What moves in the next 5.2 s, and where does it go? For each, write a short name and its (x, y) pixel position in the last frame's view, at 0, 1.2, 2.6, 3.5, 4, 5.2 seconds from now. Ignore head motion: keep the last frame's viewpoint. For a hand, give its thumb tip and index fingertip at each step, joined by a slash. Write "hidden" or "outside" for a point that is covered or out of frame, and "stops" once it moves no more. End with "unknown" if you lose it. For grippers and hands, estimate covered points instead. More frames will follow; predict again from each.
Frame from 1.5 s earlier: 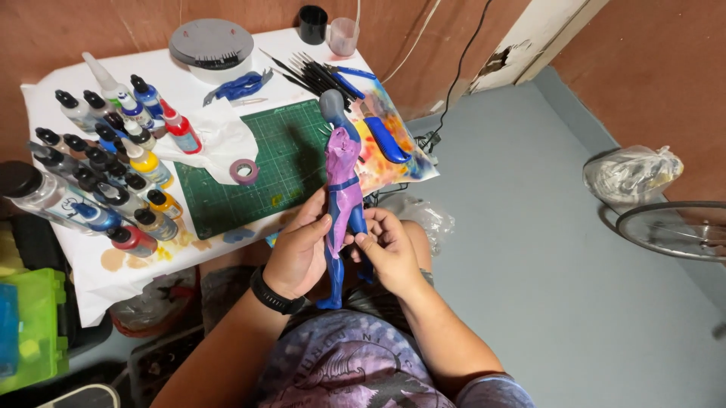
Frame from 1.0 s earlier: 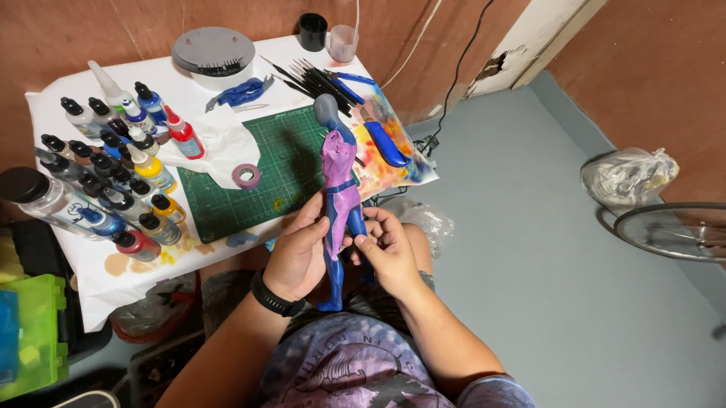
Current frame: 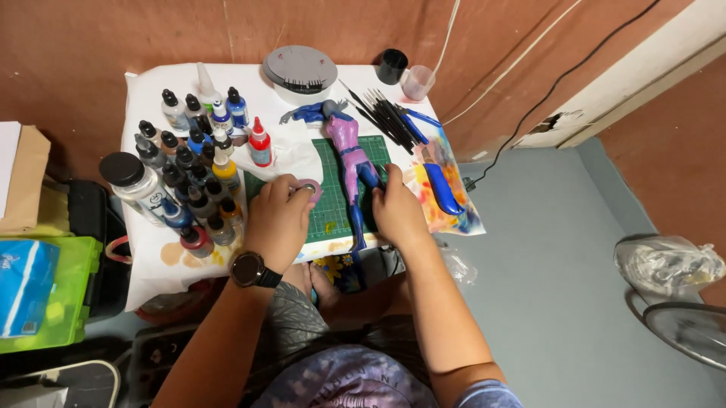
blue and purple humanoid figurine: (351, 154) (360, 159) (360, 159) (382, 165) (381, 197) (389, 283)
roll of purple masking tape: (307, 190) (334, 230) (332, 214) (315, 197) stops
strip of purple masking tape: hidden (364, 241) (405, 221) (436, 224) (454, 225) (488, 245)
left hand: (312, 202)/(308, 196) (348, 234)/(332, 235) (336, 212)/(323, 211) (354, 220)/(352, 199) (395, 224)/(399, 220) (392, 305)/(397, 277)
right hand: (375, 191)/(386, 169) (381, 245)/(383, 246) (403, 243)/(410, 219) (421, 219)/(455, 187) (428, 244)/(461, 225) (477, 284)/(492, 253)

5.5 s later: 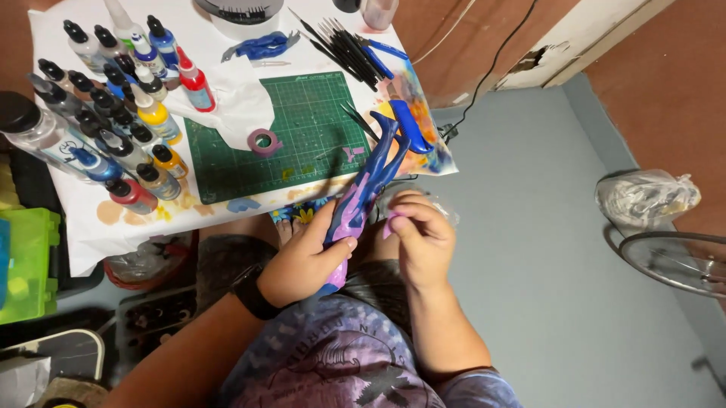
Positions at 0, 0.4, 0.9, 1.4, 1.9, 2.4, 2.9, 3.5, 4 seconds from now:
blue and purple humanoid figurine: (344, 230) (345, 232) (345, 232) (347, 232) (350, 230) (352, 231) (349, 236) (353, 245) (329, 201)
strip of purple masking tape: (391, 223) (369, 215) (365, 216) (361, 219) hidden hidden hidden hidden hidden
left hand: (361, 235)/(343, 187) (366, 235)/(349, 195) (358, 231)/(346, 201) (354, 227)/(348, 201) (353, 235)/(347, 210) (354, 239)/(348, 213) (353, 238)/(353, 207) (360, 246)/(365, 203) (319, 193)/(320, 166)
right hand: (394, 218)/(397, 208) (366, 219)/(377, 202) (359, 221)/(370, 206) (357, 222)/(369, 210) (365, 222)/(373, 214) (369, 209)/(398, 194) (342, 228)/(387, 179) (365, 212)/(391, 181) (374, 185)/(379, 171)

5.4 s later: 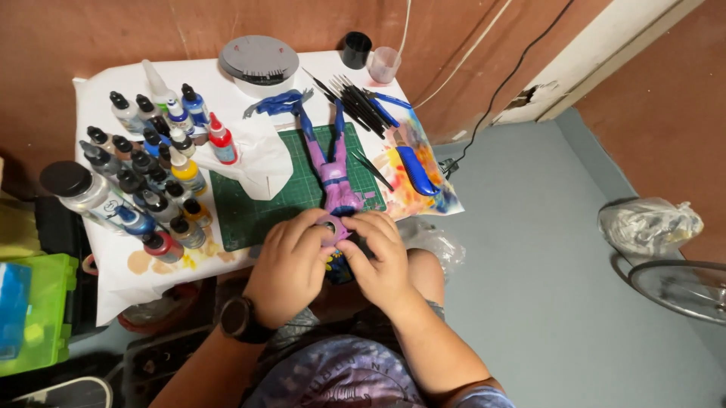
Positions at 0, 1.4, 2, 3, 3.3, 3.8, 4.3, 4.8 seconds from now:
blue and purple humanoid figurine: (334, 177) (334, 177) (347, 170) (365, 250) (363, 249) (366, 242) (366, 258) (368, 262)
roll of purple masking tape: (329, 230) (298, 215) (281, 189) stops
left hand: (331, 242)/(325, 235) (299, 202)/(285, 200) (332, 204)/(306, 177) (379, 262)/(374, 219) (375, 259)/(363, 218) (372, 259)/(360, 219) (374, 260)/(372, 214) (374, 269)/(377, 221)
right hand: (338, 241)/(345, 223) (342, 218)/(387, 169) (344, 217)/(393, 178) (389, 244)/(391, 205) (378, 244)/(387, 212) (369, 244)/(390, 220) (388, 252)/(399, 245) (377, 251)/(396, 246)

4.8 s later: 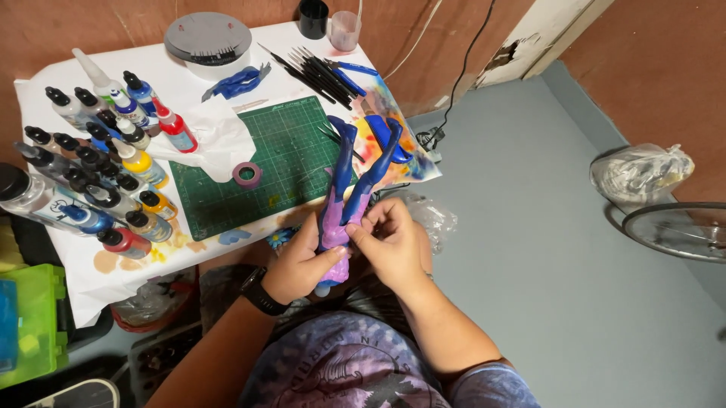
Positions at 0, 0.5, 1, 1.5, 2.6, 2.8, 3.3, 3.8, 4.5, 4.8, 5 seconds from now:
blue and purple humanoid figurine: (337, 237) (335, 238) (336, 237) (334, 243) (324, 248) (324, 249) (320, 241) (306, 197) (278, 182) (270, 193) (270, 188)
left hand: (345, 244)/(343, 194) (346, 245)/(341, 197) (327, 215)/(334, 193) (318, 219)/(353, 238) (308, 227)/(333, 245) (310, 227)/(336, 247) (308, 215)/(334, 233) (280, 221)/(266, 183) (257, 221)/(246, 188) (266, 221)/(246, 187) (269, 222)/(242, 191)
right hand: (347, 226)/(366, 218) (349, 223)/(372, 210) (352, 213)/(367, 207) (380, 204)/(386, 199) (384, 209)/(384, 205) (385, 208)/(384, 204) (379, 167)/(372, 168) (377, 147)/(369, 151) (353, 158)/(350, 157) (258, 163)/(250, 168) (256, 160)/(248, 175)

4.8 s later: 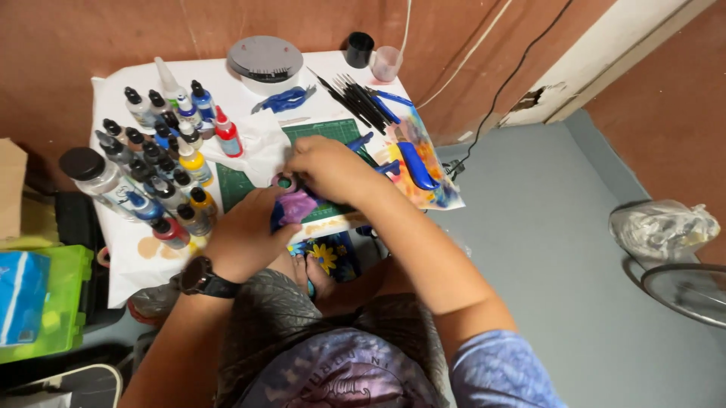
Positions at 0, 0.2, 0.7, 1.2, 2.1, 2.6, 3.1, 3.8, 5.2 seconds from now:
blue and purple humanoid figurine: (306, 201) (307, 196) (302, 182) (314, 182) (314, 182) (314, 182) (314, 182) (325, 175) (370, 230)
roll of purple masking tape: (285, 182) (285, 181) (320, 164) (341, 219) (333, 242) (342, 251) hidden hidden (281, 164)
strip of purple masking tape: hidden hidden hidden hidden (368, 254) (351, 265) (356, 314) (388, 283) (392, 238)
left hand: (298, 227)/(285, 193) (302, 228)/(281, 196) (300, 208)/(280, 176) (346, 235)/(341, 218) (344, 248)/(327, 257) (343, 264)/(328, 268) (294, 170)/(289, 171) (325, 192)/(306, 177) (377, 252)/(358, 219)
right hand: (298, 173)/(291, 176) (294, 170)/(285, 182) (329, 176)/(323, 171) (360, 233)/(360, 192) (399, 255)/(395, 257) (350, 268)/(349, 264) (369, 320)/(356, 316) (391, 292)/(391, 272) (397, 236)/(410, 233)

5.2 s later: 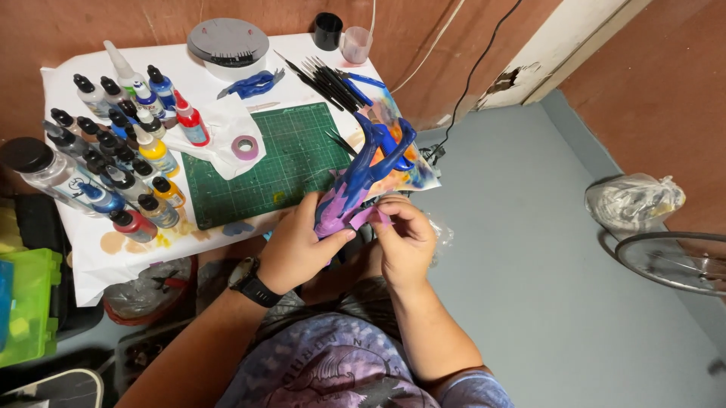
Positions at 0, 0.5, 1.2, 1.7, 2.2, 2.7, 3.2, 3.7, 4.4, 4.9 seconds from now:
blue and purple humanoid figurine: (338, 210) (339, 212) (339, 215) (340, 220) (342, 222) (349, 228) (346, 225) (333, 235) (288, 171) (275, 163)
left hand: (349, 233)/(330, 202) (352, 230)/(334, 212) (344, 230)/(331, 217) (348, 236)/(333, 218) (351, 235)/(336, 222) (355, 244)/(335, 235) (357, 243)/(336, 236) (362, 241)/(343, 217) (301, 163)/(275, 153) (244, 151)/(245, 147)
right hand: (369, 216)/(381, 212) (363, 212)/(368, 209) (354, 220)/(361, 215) (372, 209)/(377, 206) (388, 203)/(410, 193) (383, 206)/(404, 196) (362, 218)/(398, 189) (350, 232)/(397, 182) (347, 217)/(353, 197) (355, 218)/(359, 203)

